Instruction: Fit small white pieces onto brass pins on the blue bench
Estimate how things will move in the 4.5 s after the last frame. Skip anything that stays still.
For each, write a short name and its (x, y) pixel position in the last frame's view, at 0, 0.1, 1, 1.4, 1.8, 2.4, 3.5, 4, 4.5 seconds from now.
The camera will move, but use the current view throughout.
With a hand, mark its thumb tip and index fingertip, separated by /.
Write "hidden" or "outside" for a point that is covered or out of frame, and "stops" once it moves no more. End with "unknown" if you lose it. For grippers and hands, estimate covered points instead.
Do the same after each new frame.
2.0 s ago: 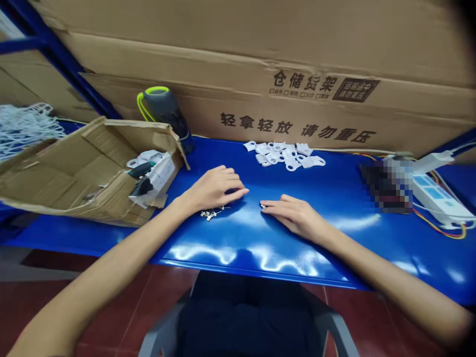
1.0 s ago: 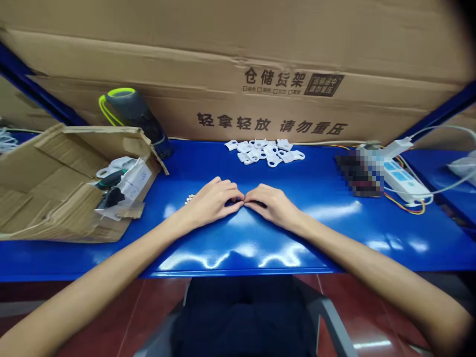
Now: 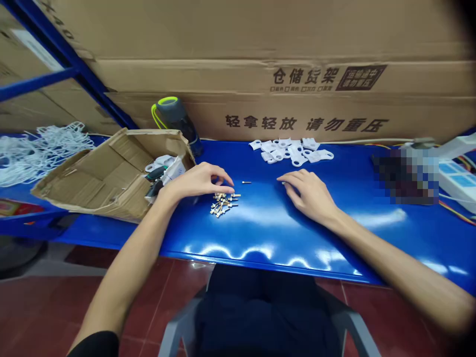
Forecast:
brass pin: (236, 195) (236, 195) (270, 194) (270, 196) (269, 196) (270, 198) (265, 189) hidden hidden
left hand: (235, 192)/(233, 188) (236, 196)/(234, 192) (272, 192)/(271, 195) (269, 195)/(270, 197) (268, 196)/(271, 198) (263, 197)/(266, 200) (268, 202)/(268, 203) (260, 190)/(257, 188) (257, 182)/(257, 182)
right hand: (287, 185)/(277, 182) (285, 186)/(276, 183) (277, 192)/(276, 194) (275, 196)/(271, 194) (273, 197)/(272, 197) (277, 196)/(276, 196) (270, 204)/(270, 202) (289, 187)/(287, 186) (288, 187)/(282, 187)

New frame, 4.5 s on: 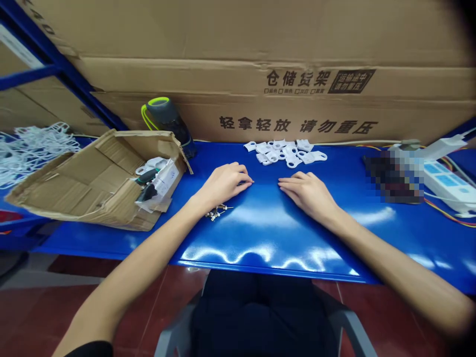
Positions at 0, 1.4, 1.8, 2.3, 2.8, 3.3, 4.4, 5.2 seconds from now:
brass pin: hidden (265, 199) (257, 194) (246, 187) (246, 188) hidden hidden hidden
left hand: (252, 184)/(252, 184) (265, 201)/(263, 200) (265, 200)/(263, 201) (241, 188)/(237, 187) (235, 198)/(233, 199) (266, 203)/(263, 199) (236, 192)/(227, 191) (268, 204)/(267, 202)
right hand: (283, 189)/(277, 188) (269, 199)/(269, 200) (268, 202)/(268, 201) (294, 186)/(290, 181) (282, 191)/(278, 188) (270, 200)/(268, 200) (286, 191)/(279, 187) (270, 201)/(270, 203)

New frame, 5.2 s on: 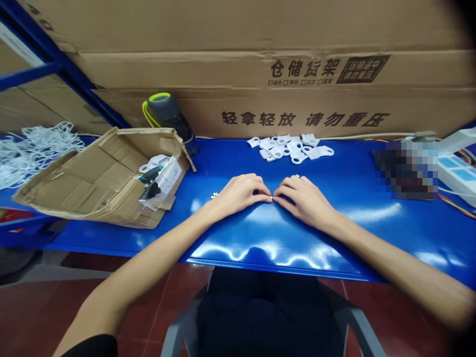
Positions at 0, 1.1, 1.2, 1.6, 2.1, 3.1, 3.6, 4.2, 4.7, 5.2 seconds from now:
brass pin: (271, 199) (267, 194) (268, 194) (262, 191) hidden hidden hidden hidden hidden hidden
brass pin: hidden hidden hidden hidden hidden (271, 197) (266, 194) (249, 185) hidden hidden
left hand: (273, 201)/(272, 199) (266, 194)/(263, 195) (266, 194)/(264, 195) (260, 190)/(256, 191) (237, 196)/(232, 193) (271, 197)/(270, 198) (264, 194)/(261, 196) (245, 186)/(243, 185) (239, 188)/(237, 189) (256, 191)/(255, 191)
right hand: (275, 198)/(275, 200) (278, 198)/(278, 197) (275, 201)/(275, 195) (282, 192)/(283, 194) (288, 186)/(280, 183) (274, 199)/(274, 197) (282, 194)/(281, 194) (292, 184)/(286, 183) (285, 189)/(280, 188) (274, 203)/(267, 198)

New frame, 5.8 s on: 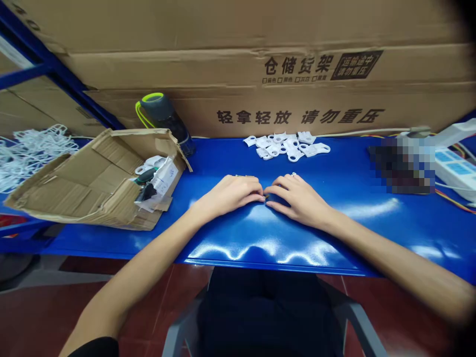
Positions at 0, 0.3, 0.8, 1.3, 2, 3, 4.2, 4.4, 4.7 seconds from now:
brass pin: hidden hidden hidden hidden (216, 195) (269, 196) (257, 184) (250, 184) hidden
left hand: (263, 197)/(260, 198) (268, 198)/(264, 199) (270, 202)/(269, 199) (263, 197)/(262, 198) (219, 197)/(214, 197) (270, 199)/(269, 195) (256, 186)/(254, 187) (251, 182)/(247, 181) (265, 198)/(262, 194)
right hand: (269, 202)/(266, 196) (271, 202)/(267, 201) (275, 200)/(270, 202) (275, 198)/(274, 199) (283, 187)/(276, 184) (274, 195)/(274, 196) (286, 187)/(283, 186) (282, 190)/(277, 187) (269, 201)/(267, 200)

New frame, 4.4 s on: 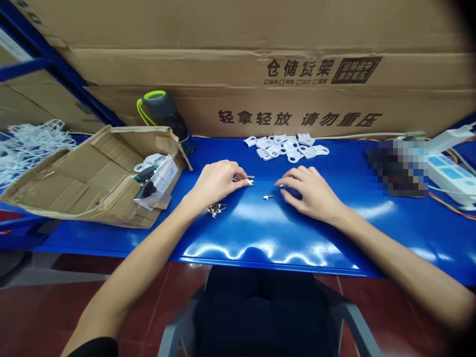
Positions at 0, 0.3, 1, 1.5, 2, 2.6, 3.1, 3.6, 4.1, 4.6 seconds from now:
brass pin: (269, 197) (265, 200) (269, 192) (252, 187) (254, 187) hidden hidden hidden hidden hidden
brass pin: hidden hidden hidden hidden hidden (270, 202) (268, 202) (267, 201) (254, 186) (254, 187)
left hand: (251, 182)/(247, 181) (264, 198)/(261, 194) (271, 195)/(270, 197) (249, 187)/(249, 185) (230, 206)/(225, 205) (273, 203)/(266, 200) (267, 201)/(265, 202) (266, 201)/(265, 202) (250, 185)/(247, 183) (240, 183)/(241, 177)
right hand: (282, 190)/(276, 188) (269, 201)/(266, 200) (274, 195)/(268, 194) (287, 183)/(283, 183) (282, 187)/(277, 185) (271, 204)/(270, 202) (270, 205)/(270, 202) (269, 202)/(270, 201) (292, 184)/(287, 184) (279, 193)/(271, 190)

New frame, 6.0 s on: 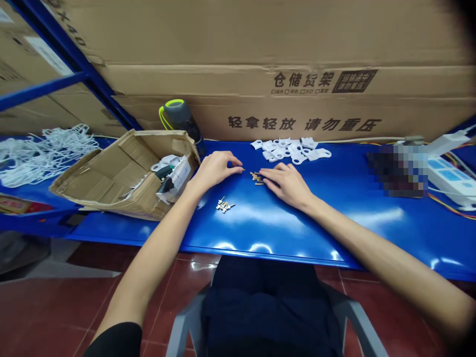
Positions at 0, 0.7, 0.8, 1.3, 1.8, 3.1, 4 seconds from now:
left hand: (244, 168)/(244, 167) (253, 173)/(255, 172) (253, 174)/(255, 173) (253, 170)/(257, 169) (256, 173)/(257, 173) (252, 176)/(253, 175) (245, 172)/(235, 179)
right hand: (265, 180)/(257, 175) (268, 180)/(259, 176) (268, 180)/(260, 176) (266, 178)/(260, 173) (265, 176)/(263, 177) (273, 183)/(260, 185) (249, 229)/(232, 209)

